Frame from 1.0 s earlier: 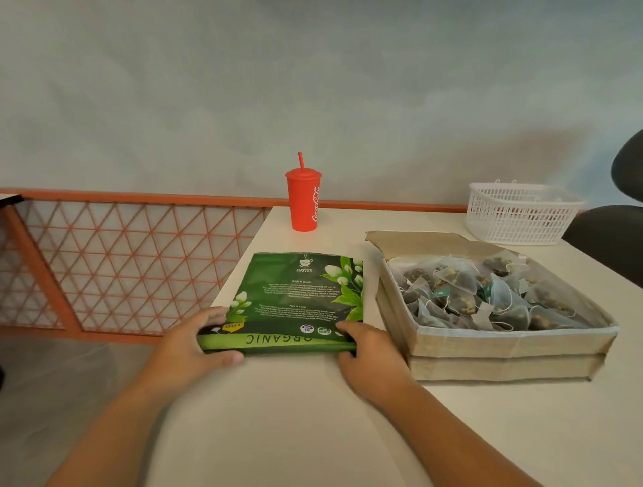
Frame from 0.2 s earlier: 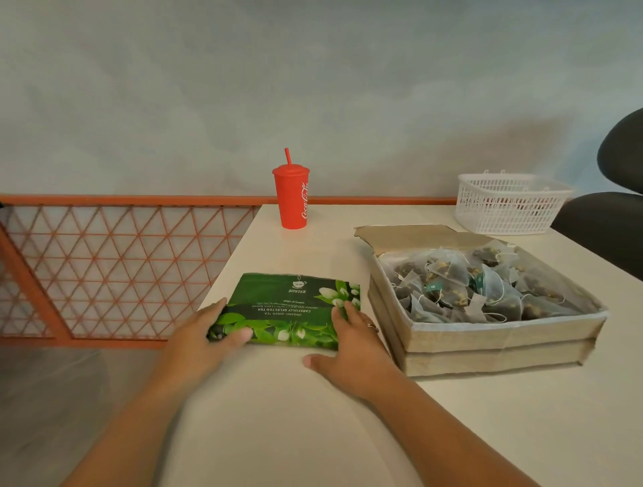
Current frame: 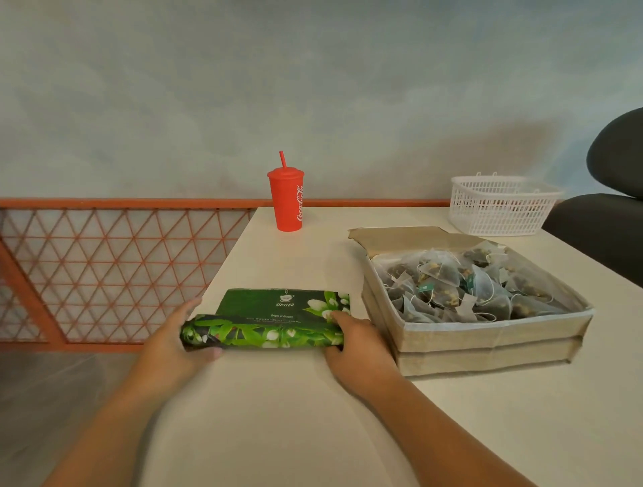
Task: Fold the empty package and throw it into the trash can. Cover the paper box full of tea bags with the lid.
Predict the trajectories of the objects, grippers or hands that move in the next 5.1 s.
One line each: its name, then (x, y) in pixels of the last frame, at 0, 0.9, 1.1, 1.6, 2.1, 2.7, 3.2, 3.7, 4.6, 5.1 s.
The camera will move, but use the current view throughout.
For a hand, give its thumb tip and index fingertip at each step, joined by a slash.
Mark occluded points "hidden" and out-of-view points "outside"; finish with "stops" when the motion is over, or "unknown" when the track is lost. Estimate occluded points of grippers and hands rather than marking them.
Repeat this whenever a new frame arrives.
green tea package: (269, 321) (272, 342) (264, 346) (256, 328) (275, 283) (219, 271) (35, 290) (38, 449) outside outside
left hand: (224, 352)/(206, 297) (198, 331)/(196, 328) (192, 341)/(184, 330) (200, 334)/(201, 321) (230, 291)/(234, 277) (177, 280)/(178, 271) outside (38, 449)/(27, 457) outside (143, 334)/(154, 323)
right hand: (328, 341)/(325, 311) (330, 350)/(325, 310) (341, 345)/(323, 319) (329, 326)/(312, 288) (329, 282)/(327, 267) (284, 318)/(315, 290) (170, 337)/(214, 321) (194, 317)/(219, 298) (206, 302)/(218, 282) (214, 346)/(219, 319)

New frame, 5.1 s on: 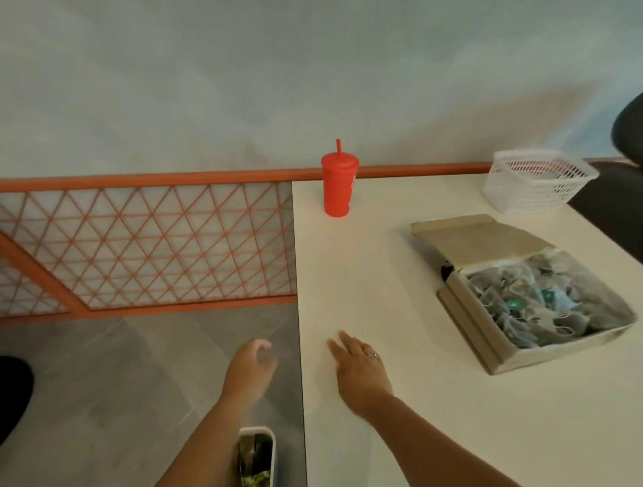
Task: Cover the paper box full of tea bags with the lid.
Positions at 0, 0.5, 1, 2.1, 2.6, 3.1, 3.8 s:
wood-patterned paper box of tea bags with hinged lid: (528, 303) (528, 303) (502, 310) (502, 303) (496, 305) (466, 256) (445, 244)
left hand: (272, 355)/(272, 341) (408, 292)/(407, 281) (472, 260)/(459, 263) (477, 248)/(454, 256) (512, 299)/(475, 294) (469, 244)/(449, 238) (435, 228)/(422, 227)
right hand: (341, 361)/(330, 333) (465, 279)/(452, 262) (591, 244)/(577, 246) (580, 252)/(559, 244) (576, 284)/(557, 280) (536, 240)/(521, 233) (504, 226)/(496, 224)

